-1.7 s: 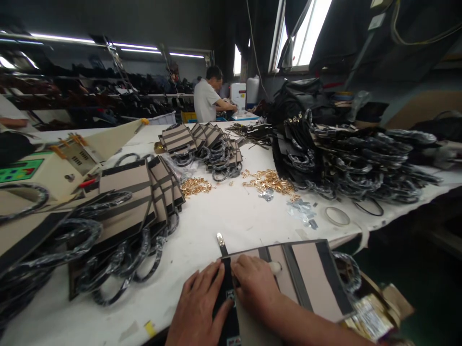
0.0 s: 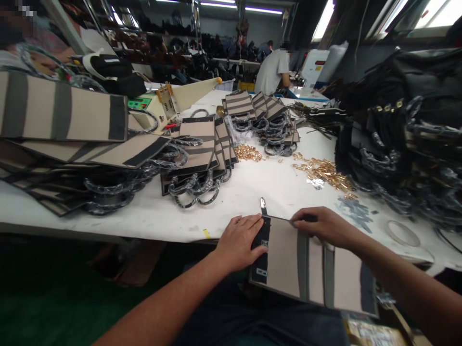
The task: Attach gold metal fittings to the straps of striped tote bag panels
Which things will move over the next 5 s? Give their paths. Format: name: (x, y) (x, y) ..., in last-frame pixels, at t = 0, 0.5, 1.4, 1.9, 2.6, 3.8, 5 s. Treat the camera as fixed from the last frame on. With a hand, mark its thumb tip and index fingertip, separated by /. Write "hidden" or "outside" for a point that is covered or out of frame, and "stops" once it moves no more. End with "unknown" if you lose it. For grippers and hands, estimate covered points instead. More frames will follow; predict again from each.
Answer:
flat metal hand tool: (328, 245) hidden hidden hidden hidden hidden (305, 213)
small rectangular metal backing plate: (292, 221) (265, 222) (265, 223) (266, 222) (268, 220) (260, 217) (268, 222)
left hand: (267, 249)/(266, 221) (268, 250)/(265, 223) (264, 233)/(268, 223) (267, 228)/(268, 221) (267, 225)/(268, 222) (262, 222)/(260, 213) (265, 221)/(265, 221)
right hand: (296, 222)/(295, 224) (268, 221)/(266, 224) (270, 226)/(266, 226) (270, 225)/(268, 226) (271, 223)/(270, 224) (270, 226)/(266, 220) (308, 193)/(302, 194)

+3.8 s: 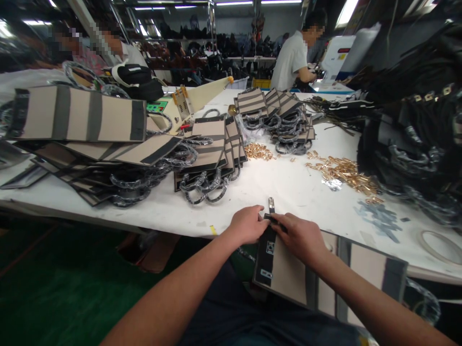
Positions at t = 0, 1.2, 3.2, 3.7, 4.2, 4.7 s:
striped tote bag panel: (326, 275) (327, 266) (321, 266) (321, 271) (324, 266) (329, 276)
flat metal hand tool: hidden (312, 215) (279, 203) (280, 205) (281, 207) hidden
small rectangular metal backing plate: (266, 216) (275, 223) hidden (273, 227) stops
left hand: (268, 222)/(267, 213) (271, 221)/(271, 221) stops
right hand: (276, 226)/(272, 220) (316, 194)/(310, 195) (264, 193)/(273, 215) (280, 191)/(283, 211) (292, 189)/(294, 209) (276, 277)/(272, 251)

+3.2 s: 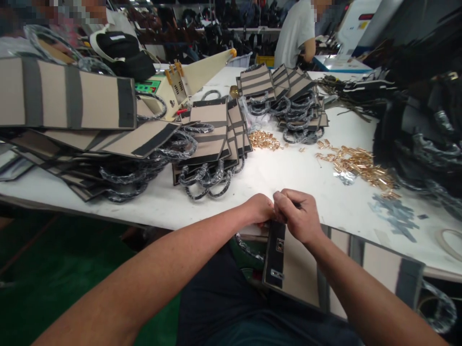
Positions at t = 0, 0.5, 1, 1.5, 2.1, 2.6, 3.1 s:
striped tote bag panel: (336, 271) (337, 277) (338, 270) (345, 283) outside outside (350, 317)
left hand: (281, 219)/(275, 220) (277, 217)/(276, 220) (277, 215)/(277, 219) (278, 219)/(278, 222) (285, 233)/(279, 234) unknown
right hand: (277, 193)/(286, 218) (297, 192)/(299, 215) (313, 191)/(313, 214) (286, 282)/(282, 255) unknown

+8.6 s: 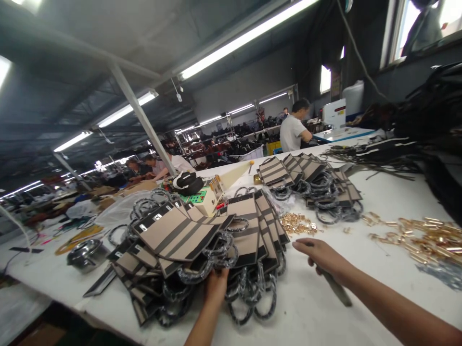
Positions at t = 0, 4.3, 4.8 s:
striped tote bag panel: (243, 227) (272, 207) (341, 297)
flat metal hand tool: (336, 286) (322, 258) hidden
left hand: (228, 261)/(222, 257) (259, 199)/(259, 202) (295, 212)/(299, 208)
right hand: (292, 241)/(295, 245) (294, 221)/(297, 227) unknown

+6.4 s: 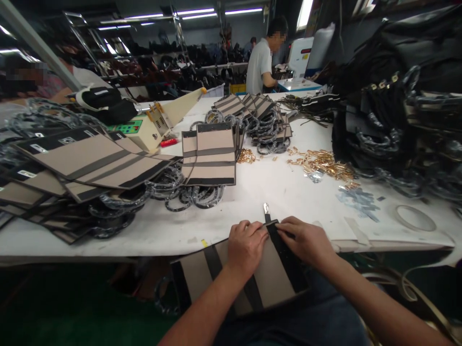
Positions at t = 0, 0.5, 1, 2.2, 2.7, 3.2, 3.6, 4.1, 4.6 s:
striped tote bag panel: (240, 273) (243, 274) (242, 270) (236, 262) (237, 256) (230, 262) (234, 276) stops
flat metal hand tool: hidden hidden hidden hidden hidden hidden (430, 272) (427, 263) (408, 244)
small rectangular metal backing plate: hidden hidden hidden hidden hidden hidden hidden (372, 217) (373, 207)
left hand: (267, 233)/(271, 232) (280, 257)/(270, 229) (273, 252)/(271, 228) (269, 245)/(269, 223) (269, 244)/(269, 223) (269, 246)/(268, 224) (273, 252)/(268, 228) (271, 248)/(268, 225) (271, 248)/(267, 225)
right hand: (280, 230)/(274, 226) (282, 237)/(274, 225) (284, 236)/(274, 226) (336, 208)/(334, 207) (368, 209)/(367, 211) (374, 211)/(373, 213) (377, 223)/(379, 225) (378, 219)/(377, 220) (375, 207)/(378, 212)

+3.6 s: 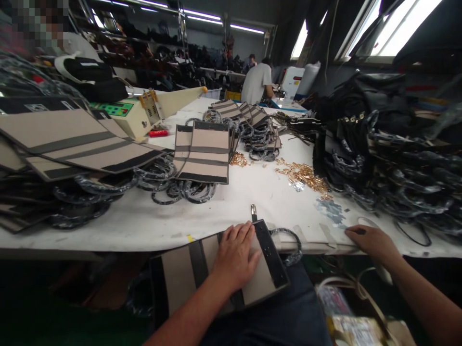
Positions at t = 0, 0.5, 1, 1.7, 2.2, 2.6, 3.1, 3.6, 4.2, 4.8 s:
striped tote bag panel: (220, 274) (218, 270) (218, 272) (222, 275) (220, 273) (224, 259) (229, 269) (227, 267) (225, 271) (223, 270)
flat metal hand tool: (382, 272) (380, 265) (368, 247) hidden hidden hidden hidden (321, 223) hidden hidden
small rectangular metal backing plate: hidden (342, 225) (344, 216) (258, 229) (258, 227) (259, 225) (262, 226) stops
square metal lock washer: hidden hidden hidden hidden hidden hidden (299, 185) (292, 199) (271, 251) (269, 251)
left hand: (260, 251)/(257, 228) (258, 247)/(257, 225) (258, 248)/(257, 226) (260, 252)/(257, 225) (255, 234)/(260, 228) (253, 226)/(259, 225) (258, 228)/(261, 228) stops
right hand: (346, 230)/(347, 232) (347, 227)/(346, 228) (346, 215)/(348, 220) (266, 229)/(260, 230) (264, 229)/(260, 231) (294, 191)/(292, 190) (298, 188)/(297, 186) (295, 201)/(297, 202) (273, 249)/(269, 247) (272, 250)/(269, 245)

